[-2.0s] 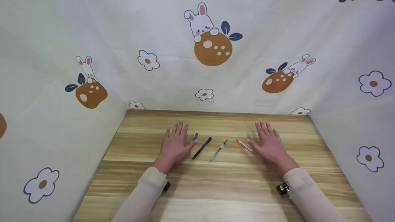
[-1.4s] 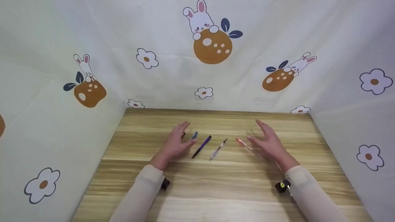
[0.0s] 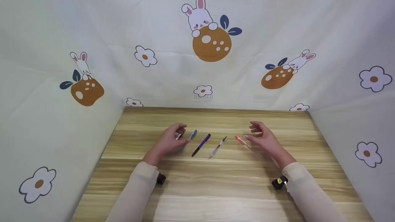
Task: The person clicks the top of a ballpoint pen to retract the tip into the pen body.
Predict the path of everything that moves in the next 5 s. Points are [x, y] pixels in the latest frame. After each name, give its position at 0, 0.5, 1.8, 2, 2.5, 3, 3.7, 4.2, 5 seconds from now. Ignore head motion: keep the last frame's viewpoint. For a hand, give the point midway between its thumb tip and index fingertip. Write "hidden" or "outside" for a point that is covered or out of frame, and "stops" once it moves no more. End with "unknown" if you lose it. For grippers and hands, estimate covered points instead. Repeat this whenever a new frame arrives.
white and black pen: [178, 137] [178, 137] [178, 137] [178, 137] [174, 141] [175, 140] [175, 140] [183, 137] [197, 137]
left hand: [185, 135] [181, 137] [172, 142] [171, 143] [170, 144] [170, 145] [172, 144] [180, 143] [194, 142]
right hand: [246, 131] [239, 131] [219, 127] [215, 126] [209, 126] [206, 126] [204, 126] [206, 126] [213, 125]

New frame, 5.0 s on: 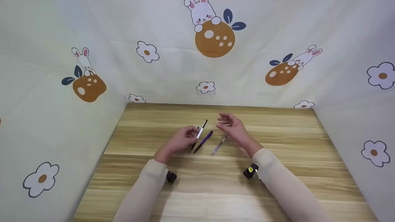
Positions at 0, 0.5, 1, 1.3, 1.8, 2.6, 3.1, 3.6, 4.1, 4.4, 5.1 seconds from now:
white and black pen: [199, 134] [208, 133] [217, 133] [222, 132] [225, 133] [226, 133] [227, 132] [226, 131] [225, 131] [224, 131] [216, 131]
left hand: [196, 139] [205, 138] [214, 138] [220, 138] [223, 139] [224, 138] [224, 138] [224, 137] [223, 137] [222, 138] [213, 138]
right hand: [216, 122] [219, 121] [221, 121] [222, 121] [223, 121] [223, 121] [223, 121] [223, 120] [223, 119] [224, 119] [220, 122]

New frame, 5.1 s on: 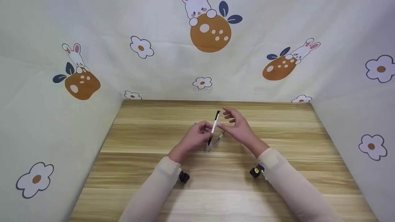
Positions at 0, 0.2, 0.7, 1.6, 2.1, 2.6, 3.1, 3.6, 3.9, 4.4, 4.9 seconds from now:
white and black pen: [214, 128] [209, 128] [196, 128] [178, 129] [173, 130] [166, 131] [164, 131] [165, 131] [171, 127] stops
left hand: [211, 134] [206, 133] [195, 133] [179, 132] [173, 133] [168, 133] [167, 134] [167, 134] [168, 132] [180, 135] [184, 138]
right hand: [218, 118] [216, 119] [212, 120] [203, 119] [200, 119] [197, 120] unknown

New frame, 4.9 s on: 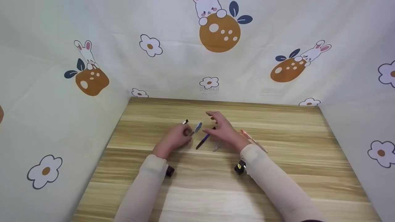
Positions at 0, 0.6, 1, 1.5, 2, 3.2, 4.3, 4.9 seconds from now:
clear pen with light blue top: [192, 134] [192, 134] [192, 134] [192, 133] [199, 131] [213, 128] [223, 126] [224, 127]
left hand: [189, 137] [189, 138] [188, 137] [189, 138] [195, 135] [210, 133] [220, 132] [221, 132]
right hand: [202, 123] [199, 124] [198, 124] [198, 124] [204, 118] [216, 113] [221, 114] [222, 115]

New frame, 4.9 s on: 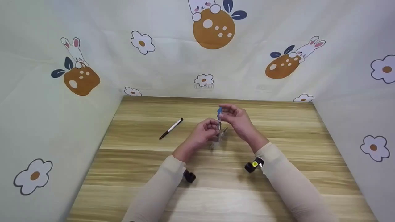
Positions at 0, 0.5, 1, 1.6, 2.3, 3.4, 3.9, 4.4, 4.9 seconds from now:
clear pen with light blue top: [220, 125] [220, 125] [220, 124] [217, 124] [209, 127] [192, 129] [188, 130] [185, 130] [183, 131]
left hand: [217, 130] [217, 130] [217, 131] [213, 132] [207, 133] [189, 133] [185, 133] [181, 134] [179, 135]
right hand: [217, 112] [217, 113] [217, 113] [215, 113] [211, 116] [211, 120] stops

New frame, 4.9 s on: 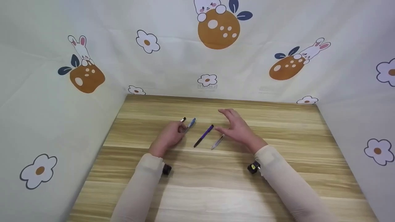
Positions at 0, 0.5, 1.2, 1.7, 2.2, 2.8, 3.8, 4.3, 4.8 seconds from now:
purple pen: [204, 136] [204, 136] [204, 136] [204, 136] [204, 136] [205, 136] [205, 136] [209, 128] [214, 127]
left hand: [182, 134] [182, 134] [184, 131] [193, 134] [198, 137] [200, 140] [200, 141] [204, 135] [210, 133]
right hand: [215, 121] [214, 121] [215, 122] [217, 122] [217, 123] [217, 124] [217, 124] [222, 117] [222, 115]

